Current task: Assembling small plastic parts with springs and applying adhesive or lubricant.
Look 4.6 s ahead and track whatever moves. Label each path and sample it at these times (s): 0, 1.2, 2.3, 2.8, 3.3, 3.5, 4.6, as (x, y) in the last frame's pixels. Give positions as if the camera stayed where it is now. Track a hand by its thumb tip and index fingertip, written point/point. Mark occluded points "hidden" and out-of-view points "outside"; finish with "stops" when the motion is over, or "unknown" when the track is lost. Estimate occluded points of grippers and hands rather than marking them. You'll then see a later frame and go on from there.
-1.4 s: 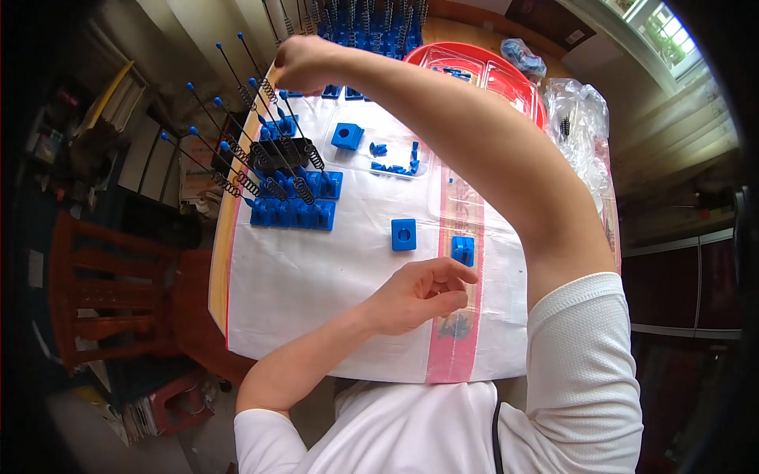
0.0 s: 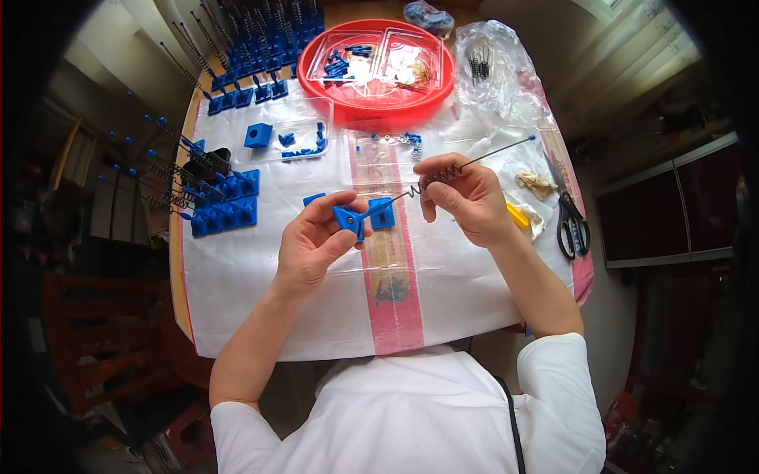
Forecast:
spring antenna with blue base: (401, 196) (405, 207) (402, 209) (409, 208) (412, 207) (412, 209) (403, 229)
left hand: (352, 234)/(349, 190) (360, 241)/(367, 232) (375, 257)/(400, 251) (368, 248)/(400, 245) (363, 237)/(402, 236) (367, 247)/(394, 229) (382, 259)/(397, 267)
right hand: (436, 185)/(422, 169) (426, 202)/(412, 187) (403, 234)/(388, 228) (405, 229)/(393, 224) (410, 222)/(398, 218) (410, 222)/(401, 221) (395, 250)/(385, 245)

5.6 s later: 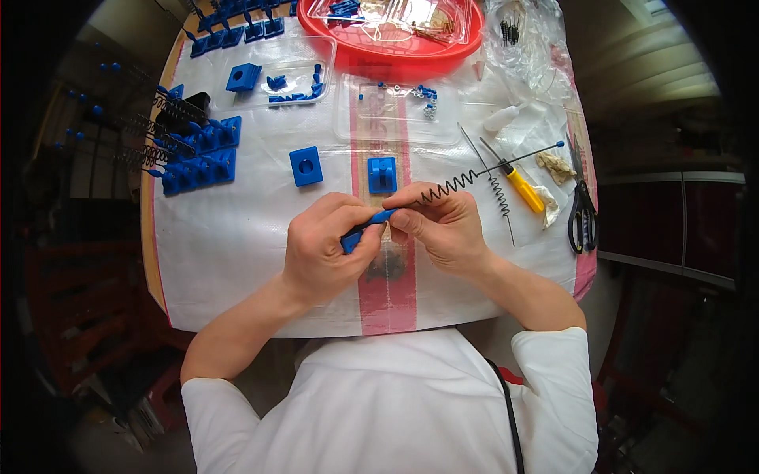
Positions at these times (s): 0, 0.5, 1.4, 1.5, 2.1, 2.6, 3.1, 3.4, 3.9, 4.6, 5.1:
spring antenna with blue base: (413, 203) (415, 202) (406, 187) (405, 188) (407, 187) (407, 181) (405, 176) (399, 169) (303, 112) outside (227, 8)
left hand: (375, 225)/(378, 215) (372, 223)/(373, 210) (368, 217)/(368, 211) (367, 216)/(367, 210) (367, 221)/(367, 214) (356, 202)/(355, 187) (352, 200)/(349, 191) (352, 202)/(348, 190) (269, 175)/(266, 128) (352, 219)/(358, 201) (357, 216)/(368, 201)
right hand: (396, 217)/(386, 206) (393, 216)/(386, 206) (428, 184)/(423, 152) (442, 174)/(430, 153) (447, 170)/(430, 160) (460, 172)/(446, 151) (520, 139)/(509, 111) (582, 89)/(559, 61) unknown

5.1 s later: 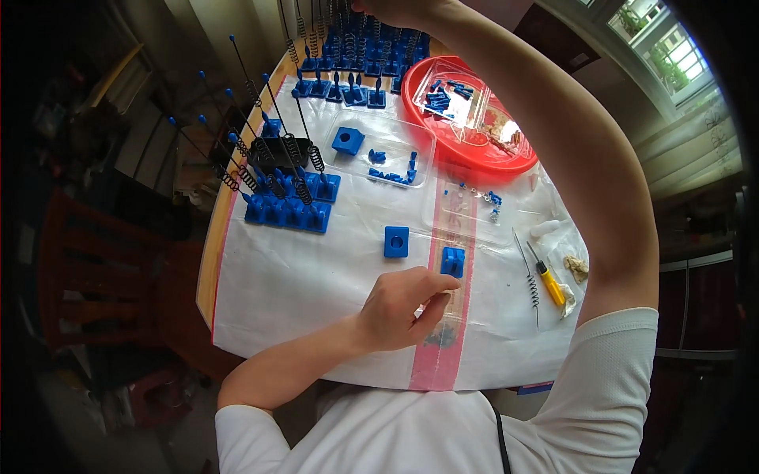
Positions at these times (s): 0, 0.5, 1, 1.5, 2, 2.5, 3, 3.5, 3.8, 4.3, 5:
spring antenna with blue base: (356, 69) (397, 75) (402, 72) (401, 86) stops
spring antenna with blue base: (257, 98) (257, 98) (257, 98) (257, 98) (257, 98) (274, 62) (450, 194) (453, 258) (456, 266) (460, 272) (460, 272)
left hand: (439, 293)/(454, 284) (441, 294)/(457, 285) (440, 294)/(455, 287) (442, 297)/(457, 289) (447, 301)/(458, 296) (446, 299)/(459, 293) (433, 264)/(405, 197) (433, 279)/(432, 264) (434, 280)/(431, 272) (435, 282)/(436, 276) (438, 283)/(436, 277)
right hand: outside outside (409, 3)/(413, 3) (410, 9)/(427, 1) (264, 31)/(273, 10) outside/(287, 1) (598, 165)/(579, 159) (538, 245)/(522, 235) (497, 275)/(488, 254) (489, 276)/(482, 265) (492, 274)/(483, 266)

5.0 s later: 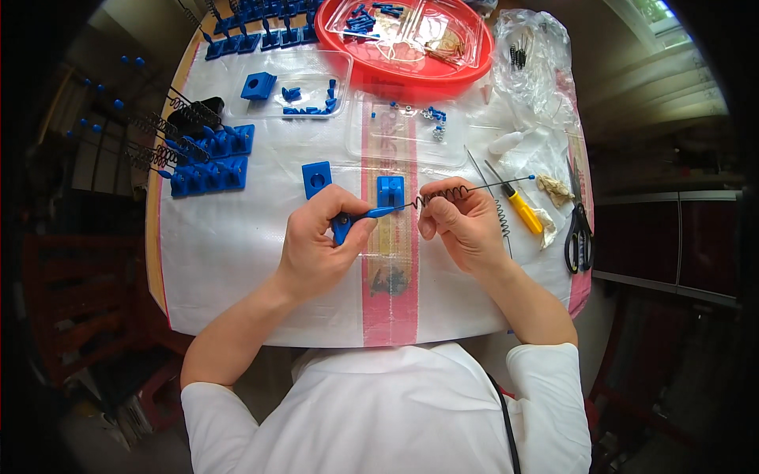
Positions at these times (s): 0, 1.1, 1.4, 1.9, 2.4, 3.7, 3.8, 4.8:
spring antenna with blue base: (410, 205) (403, 219) (395, 210) (397, 215) (403, 216) (195, 28) (195, 32) (182, 43)
left hand: (370, 221)/(366, 214) (383, 238)/(394, 240) (372, 233)/(381, 233) (371, 236)/(378, 236) (375, 238)/(381, 236) (385, 257)/(403, 240) stops
right hand: (435, 201)/(425, 193) (439, 194)/(433, 191) (527, 156)/(502, 137) (534, 149)/(518, 145) (542, 154)/(526, 149) outside outside (144, 0)/outside

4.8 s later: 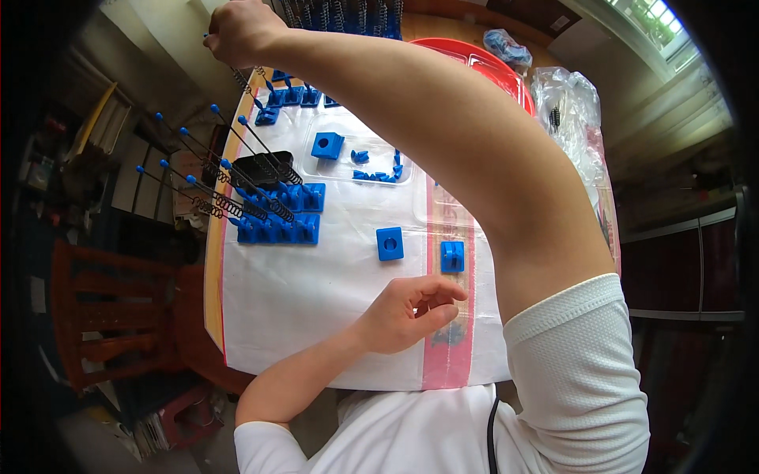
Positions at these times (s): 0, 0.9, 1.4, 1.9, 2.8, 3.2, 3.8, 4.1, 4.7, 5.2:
blue square block with round hole: (389, 243) (389, 243) (387, 240) (367, 234) (360, 237) stops
left hand: (452, 311)/(463, 298) (422, 275)/(432, 255) (386, 254)/(397, 232) (368, 253)/(385, 222) (435, 273)/(453, 239) (433, 276)/(458, 238) (436, 279)/(455, 234) (436, 272)/(443, 259) stops
right hand: (209, 36)/(220, 32) (476, 252)/(476, 230) (439, 270)/(450, 240) (490, 289)/(496, 258) (517, 259)/(525, 256) (531, 252)/(545, 270) (548, 239)/(553, 261) (586, 222)/(583, 233) (604, 186)/(601, 176) (546, 120)/(558, 125)

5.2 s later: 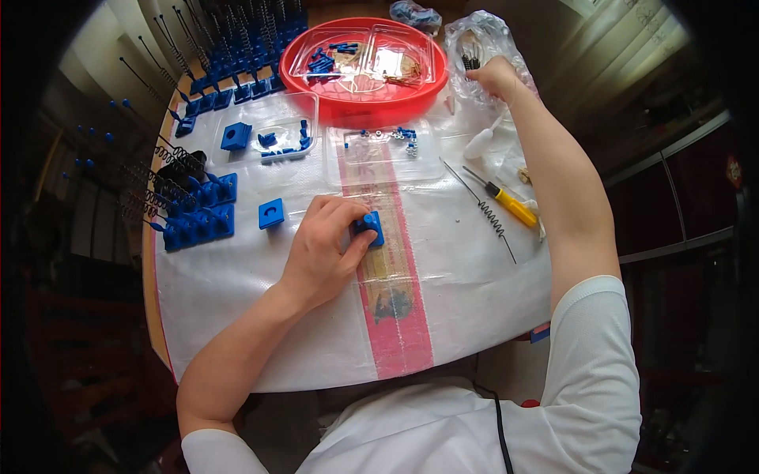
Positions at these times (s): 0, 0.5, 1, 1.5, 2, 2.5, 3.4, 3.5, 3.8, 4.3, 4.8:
blue slotted antenna base: (369, 229) (371, 228) (385, 245) (385, 252) stops
black coiled spring wire: hidden (473, 63) (516, 76) (406, 156) (327, 217) (283, 175) (263, 168) (261, 169) (254, 173) stops
small white glue bottle: (479, 143) (479, 143) (479, 143) (479, 143) (479, 143) (477, 143) (465, 168) (464, 173) (465, 182) (472, 192) (483, 207)
left hand: (366, 233)/(366, 221) (369, 232)/(368, 221) (379, 246)/(385, 226) (350, 210)/(348, 167) (327, 201)/(333, 181) (299, 173)/(317, 156) (300, 181)/(309, 171) (294, 181)/(305, 173) (282, 179)/(296, 173) stops
right hand: (471, 74)/(485, 77) (481, 65)/(483, 70) (544, 84)/(547, 96) (439, 183)/(433, 194) (465, 184)/(468, 187) (473, 158)/(474, 144) (463, 186)/(460, 176) (462, 191)/(459, 180) (467, 198)/(462, 185) (475, 205)/(475, 198) (490, 218)/(488, 210)

